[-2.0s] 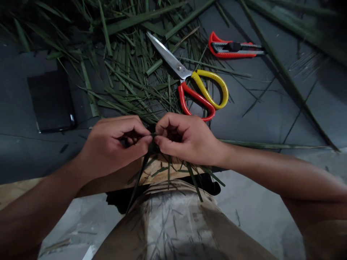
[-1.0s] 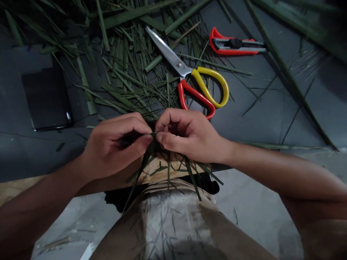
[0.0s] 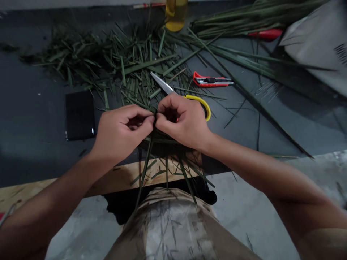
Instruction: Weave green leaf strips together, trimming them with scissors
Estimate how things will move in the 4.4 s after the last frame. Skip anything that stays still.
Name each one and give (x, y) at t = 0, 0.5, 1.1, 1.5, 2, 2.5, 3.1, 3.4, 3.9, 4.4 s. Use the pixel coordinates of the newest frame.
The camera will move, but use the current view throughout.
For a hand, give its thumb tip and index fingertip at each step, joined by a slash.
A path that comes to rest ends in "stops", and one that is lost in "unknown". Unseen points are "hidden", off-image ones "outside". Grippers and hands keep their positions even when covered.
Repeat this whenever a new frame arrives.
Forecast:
woven bunch of green leaf strips: (154, 126) (152, 128) (149, 125) (149, 126) (150, 122) (150, 128) (150, 123) (148, 125) (148, 121) (153, 122)
left hand: (151, 120)/(154, 123) (149, 122)/(151, 123) (146, 120)/(148, 120) (145, 118)/(147, 120) (147, 119)/(148, 121) (147, 122)/(147, 123) (147, 120)/(145, 119) (146, 121)/(144, 119) (146, 116)/(143, 113) (156, 125)/(150, 120)
right hand: (157, 119)/(160, 118) (154, 122)/(157, 122) (148, 126)/(154, 126) (148, 124)/(153, 126) (151, 122)/(154, 123) (152, 123)/(152, 126) (149, 126)/(155, 126) (147, 129)/(153, 128) (147, 126)/(156, 126) (153, 110)/(160, 113)

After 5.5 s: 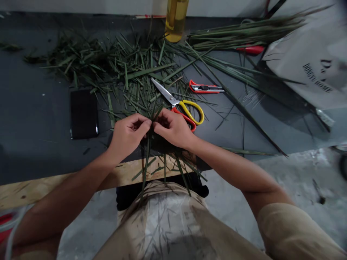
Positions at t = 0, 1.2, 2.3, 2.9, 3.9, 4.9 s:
left hand: (149, 123)/(150, 128) (146, 123)/(149, 125) (145, 119)/(147, 121) (144, 116)/(144, 119) (153, 125)/(149, 125) (155, 122)/(148, 124)
right hand: (153, 125)/(157, 125) (151, 129)/(154, 129) (151, 132)/(154, 131) (151, 134)/(153, 132) (155, 129)/(160, 129) (157, 130)/(159, 130)

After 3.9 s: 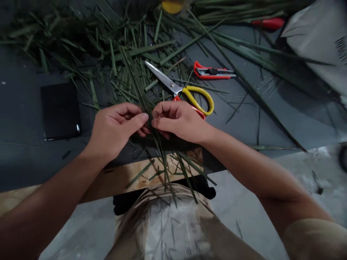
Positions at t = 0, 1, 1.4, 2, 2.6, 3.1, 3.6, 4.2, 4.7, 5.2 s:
left hand: (149, 120)/(143, 120) (151, 116)/(142, 119) (147, 118)/(144, 121) (144, 114)/(139, 116) (147, 117)/(144, 121) (148, 120)/(145, 122) (147, 117)/(142, 117) (149, 117)/(143, 121) (148, 115)/(142, 120) (147, 113)/(140, 117)

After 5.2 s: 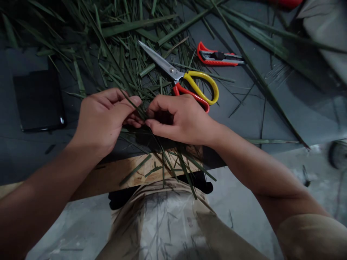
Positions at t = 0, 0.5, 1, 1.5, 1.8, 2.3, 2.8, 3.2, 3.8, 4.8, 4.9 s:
left hand: (140, 101)/(132, 106) (144, 108)/(138, 113) (145, 106)/(140, 113) (146, 107)/(137, 115) (143, 106)/(137, 113) (142, 104)/(129, 115) (142, 107)/(134, 118) (140, 106)/(134, 116) (140, 108)/(136, 114) (135, 104)/(130, 110) (134, 103)/(129, 109)
right hand: (150, 121)/(153, 123) (150, 118)/(151, 121) (152, 118)/(154, 120) (151, 116)/(153, 117) (146, 111)/(152, 112) (141, 114)/(150, 112) (145, 117)/(151, 116) (146, 119)/(150, 118) (149, 119)/(151, 121) (148, 122)/(151, 123) (147, 122)/(149, 123)

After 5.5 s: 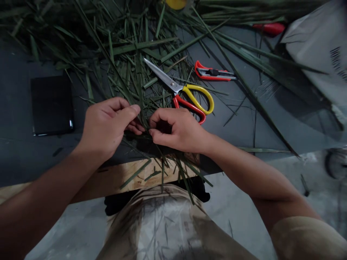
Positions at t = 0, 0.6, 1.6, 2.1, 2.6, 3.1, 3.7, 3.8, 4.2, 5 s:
woven bunch of green leaf strips: (145, 124) (147, 124) (150, 126) (151, 133) (153, 128) (151, 122) (149, 122) stops
left hand: (138, 110)/(133, 116) (145, 118)/(140, 121) (150, 121)/(140, 125) (142, 109)/(133, 115) (138, 102)/(128, 109) (138, 105)/(131, 103) (144, 115)/(142, 113) (145, 116)/(142, 114) (141, 117)/(138, 115) (145, 121)/(144, 117)
right hand: (152, 132)/(156, 133) (151, 128)/(155, 127) (151, 129)/(157, 129) (155, 141)/(163, 140) (160, 137)/(163, 129) (153, 127)/(160, 126) (150, 125)/(154, 132) (150, 123)/(153, 131) (147, 129)/(152, 134) (150, 128)/(156, 137)

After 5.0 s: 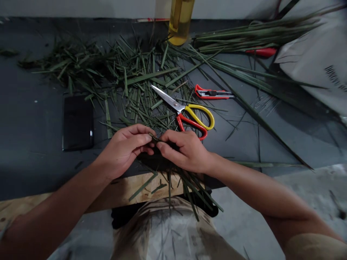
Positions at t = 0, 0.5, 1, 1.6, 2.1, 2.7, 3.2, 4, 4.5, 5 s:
left hand: (154, 141)/(153, 137) (155, 141)/(153, 137) (152, 139)/(150, 135) (153, 140)/(150, 139) (152, 138)/(150, 137) (153, 140)/(151, 139) (155, 139)/(151, 139) (152, 142)/(152, 138) (151, 135)/(149, 133) (151, 136)/(142, 139)
right hand: (157, 147)/(162, 153) (156, 148)/(161, 154) (154, 147)/(160, 152) (154, 147)/(161, 153) (154, 150)/(163, 153) (155, 148)/(161, 153) (153, 146)/(161, 150) (152, 153)/(161, 156) stops

